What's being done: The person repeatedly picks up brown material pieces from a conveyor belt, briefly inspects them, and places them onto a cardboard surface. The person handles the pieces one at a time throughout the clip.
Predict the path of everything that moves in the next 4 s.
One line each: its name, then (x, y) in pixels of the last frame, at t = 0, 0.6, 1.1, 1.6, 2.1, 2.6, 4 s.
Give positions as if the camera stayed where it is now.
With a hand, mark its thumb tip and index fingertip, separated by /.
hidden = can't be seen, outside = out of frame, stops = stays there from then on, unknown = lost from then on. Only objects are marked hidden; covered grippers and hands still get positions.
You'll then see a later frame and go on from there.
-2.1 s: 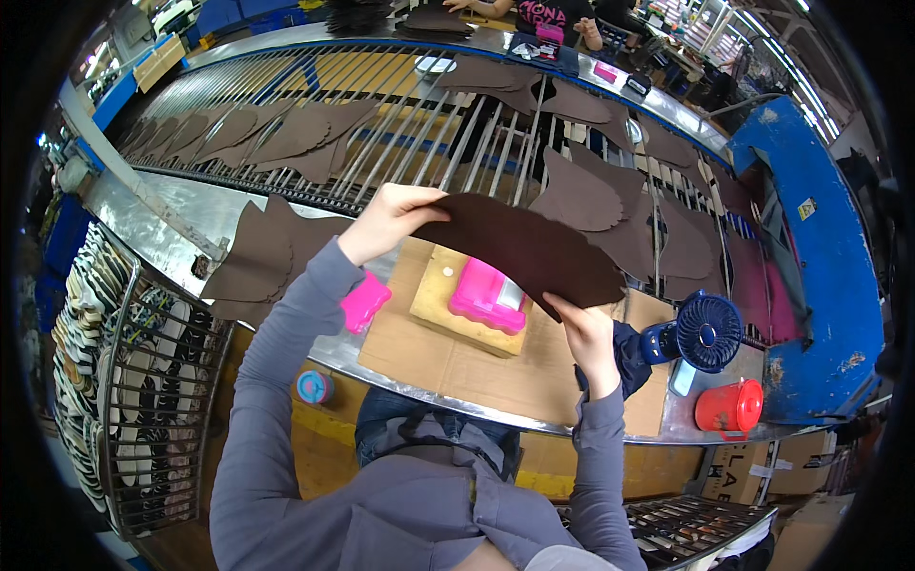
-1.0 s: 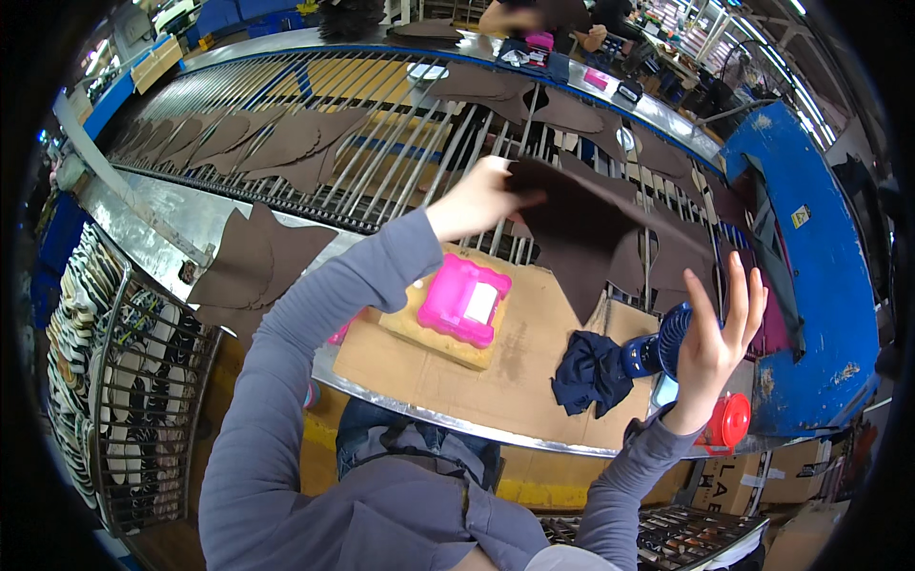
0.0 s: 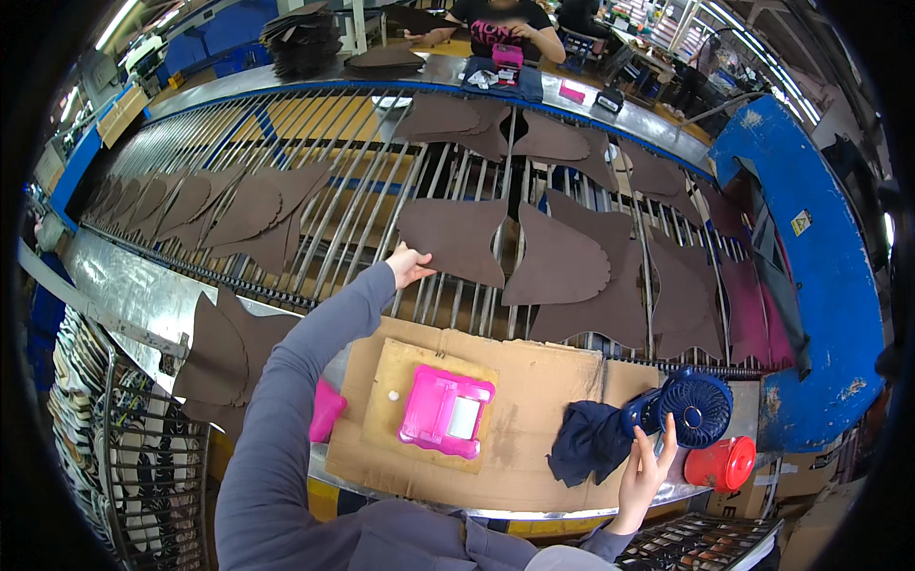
brown scalloped material piece: (212, 354) (212, 354) (212, 354) (212, 350) (212, 348) (159, 378) (354, 332)
left hand: (429, 257)/(427, 240) (374, 273)/(371, 256) (230, 408)/(214, 419) (215, 383)/(205, 387) (219, 359)/(207, 357) (120, 458)/(105, 457) (275, 362)/(272, 353)
right hand: (638, 447)/(639, 430) (639, 457)/(638, 440) (605, 429)/(600, 413) (564, 466)/(558, 454) (512, 485)/(491, 472) (397, 543)/(361, 566) (457, 396)/(420, 377)

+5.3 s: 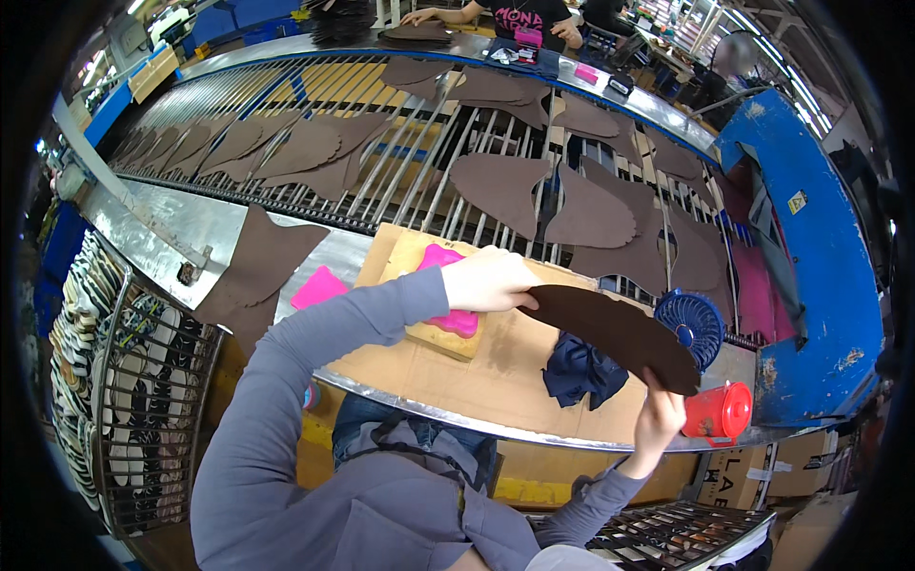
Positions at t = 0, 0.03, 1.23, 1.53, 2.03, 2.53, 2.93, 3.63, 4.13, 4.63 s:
brown scalloped material piece: (615, 331) (623, 326) (486, 198) stops
brown scalloped material piece: (266, 257) (266, 257) (266, 257) (266, 257) (270, 259) (206, 254) (257, 356) (399, 173) (396, 185) (453, 219)
left hand: (528, 301)/(533, 292) (534, 297)/(538, 287) (370, 194)/(374, 184) (226, 317)/(213, 323) (266, 294)/(237, 299) (154, 272)/(146, 264) (208, 342)/(196, 320) (303, 200)/(302, 185) (307, 208)/(305, 196) (358, 216)/(357, 201)
right hand: (650, 384)/(647, 364) (659, 381)/(657, 362) (576, 234)/(576, 223) (603, 311)/(603, 300) (553, 334)/(551, 321) (483, 358)/(472, 338) (353, 399)/(325, 379) (484, 252)/(459, 216) (483, 263)/(455, 232) (524, 296)/(503, 270)

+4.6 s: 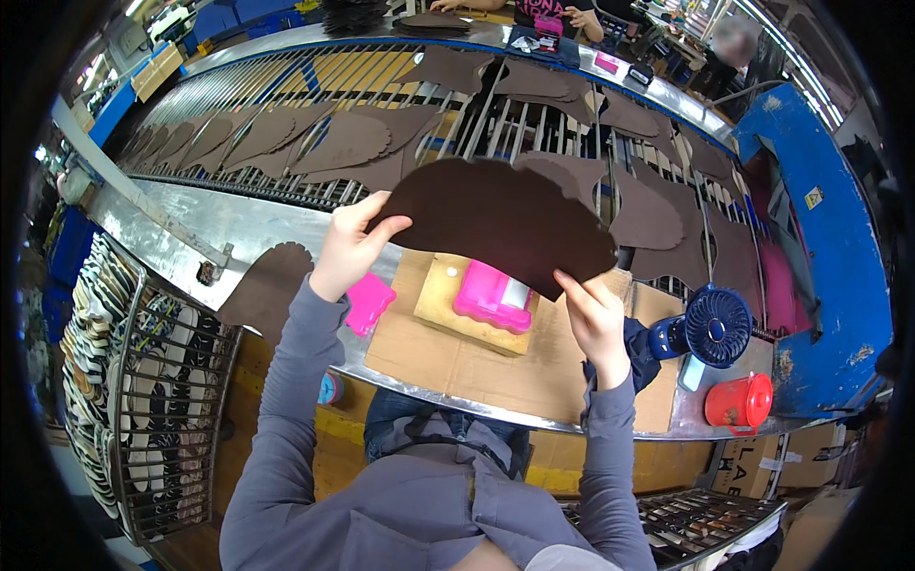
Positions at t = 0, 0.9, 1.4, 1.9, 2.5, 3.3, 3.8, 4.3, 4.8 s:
brown scalloped material piece: (500, 221) (664, 327) (633, 222) (494, 175) (476, 213) (633, 250) (631, 169) (577, 104) (585, 153)
left hand: (405, 220)/(402, 204) (593, 296)/(607, 282) (518, 213)/(539, 192) (401, 195)/(408, 167) (380, 219)/(385, 204) (528, 223)/(543, 195) (539, 151)/(557, 127) (451, 85)/(479, 40) (235, 287)/(228, 278)
right hand: (572, 299)/(555, 274) (695, 381)/(695, 366) (704, 306)/(696, 256) (574, 280)/(563, 242) (545, 296)/(528, 271) (638, 352)/(649, 315) (691, 245)/(722, 193) (617, 131)/(615, 116) (591, 174)/(594, 171)

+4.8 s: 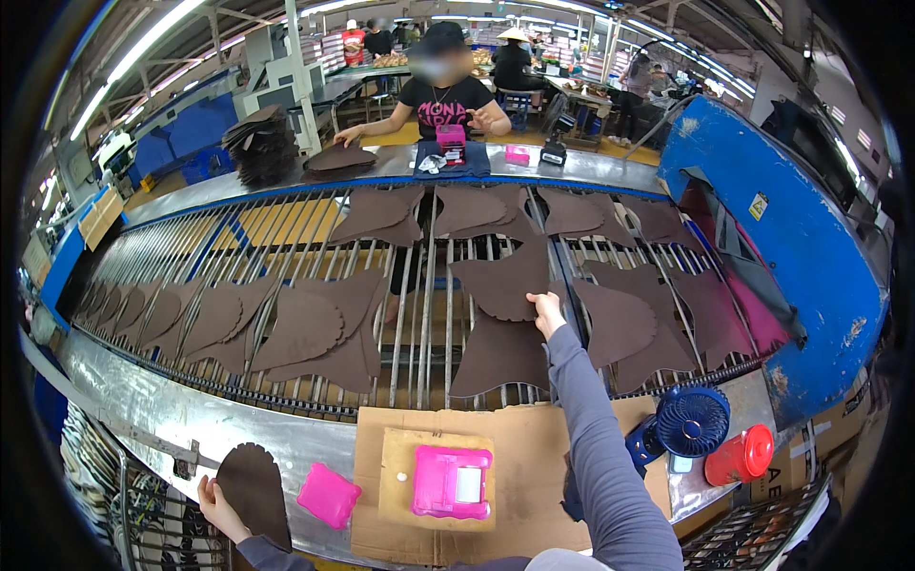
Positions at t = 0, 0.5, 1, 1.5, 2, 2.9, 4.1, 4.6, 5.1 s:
brown scalloped material piece: (508, 283) (529, 303) stops
brown scalloped material piece: (254, 488) (254, 488) (254, 488) (254, 488) (254, 488) (263, 484) (406, 420) (377, 436) (444, 447)
left hand: (211, 487)/(201, 477) (265, 499)/(229, 490) (340, 495)/(318, 456) (408, 491)/(392, 455) (381, 484)/(358, 451) (241, 492)/(203, 476) (301, 446)/(300, 424) (282, 449)/(284, 435) (330, 449)/(341, 432)
right hand: (522, 293)/(525, 287) (556, 294)/(565, 281) (509, 520)/(543, 434) (479, 514)/(520, 433) (493, 517)/(533, 428) (538, 490)/(547, 458) (494, 477)/(473, 454) (472, 475)/(439, 458) (513, 474)/(492, 465)

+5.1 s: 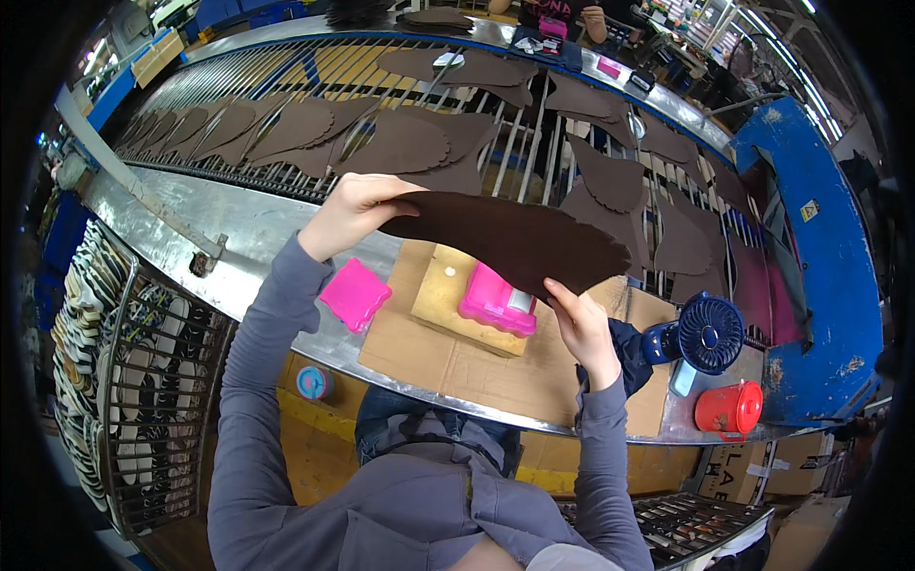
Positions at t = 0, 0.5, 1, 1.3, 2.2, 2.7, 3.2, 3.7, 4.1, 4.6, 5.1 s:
brown scalloped material piece: (515, 240) (577, 301) (634, 345) (673, 334) (584, 193) (591, 199) (607, 205) stops
brown scalloped material piece: (400, 143) (400, 143) (400, 143) (400, 143) (400, 143) (400, 143) (418, 126) (321, 133) (255, 266) (283, 266) (239, 167)
stack of brown material pieces: (450, 171) (450, 171) (450, 171) (450, 171) (450, 171) (450, 171) (470, 161) (383, 188) (296, 289) (315, 276) (315, 276)
left hand: (404, 209)/(425, 193) (502, 253)/(530, 251) (582, 305)/(601, 304) (630, 286)/(649, 274) (337, 217)/(339, 210) (405, 187)/(410, 200) (428, 163)/(426, 170) (341, 194)/(346, 191) (286, 319)/(291, 327) (278, 286)/(254, 269) (263, 233)/(256, 226)
right hand: (556, 306)/(546, 282) (576, 340)/(583, 323) (648, 388)/(654, 374) (682, 387)/(693, 367) (599, 218)/(611, 202) (611, 221)/(622, 209) (642, 237)/(660, 221) (662, 308)/(677, 291) (629, 293)/(644, 275) (641, 330)/(652, 315) (471, 340)/(464, 304)

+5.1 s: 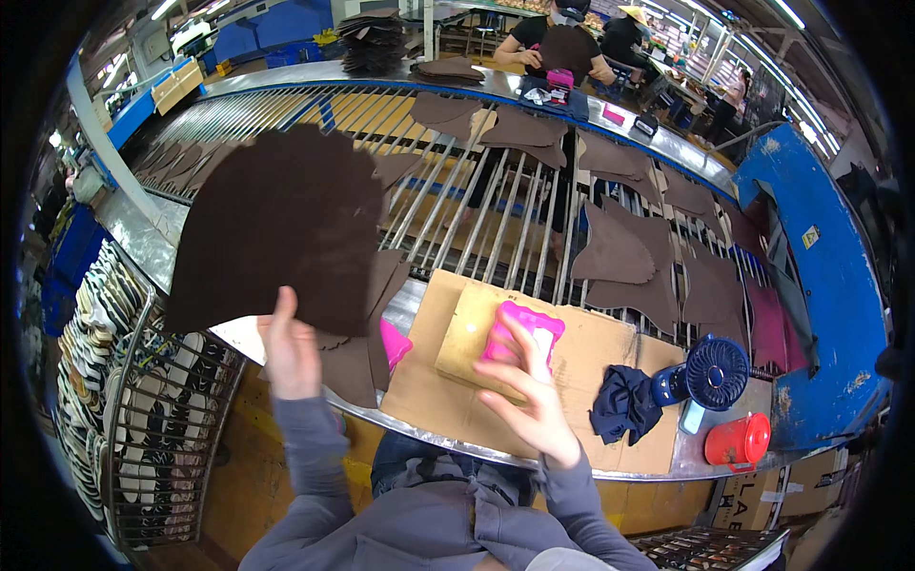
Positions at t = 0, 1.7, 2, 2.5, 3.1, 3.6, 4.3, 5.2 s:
brown scalloped material piece: (279, 236) (530, 333) (589, 350) (668, 362) (552, 191) (559, 218) (558, 231) (558, 231)
left hand: (289, 288)/(281, 281) (438, 299)/(438, 289) (491, 316)/(494, 308) (590, 346)/(604, 334) (526, 213)/(527, 208) (536, 233)/(537, 232) (479, 236)/(484, 240) (319, 338)/(281, 336)
right hand: (490, 392)/(483, 360) (582, 374)/(578, 362) (597, 393)/(597, 386) (731, 391)/(735, 378) (685, 349)/(687, 330) (685, 414)/(688, 398) (677, 422)/(679, 405) (656, 390)/(654, 375)

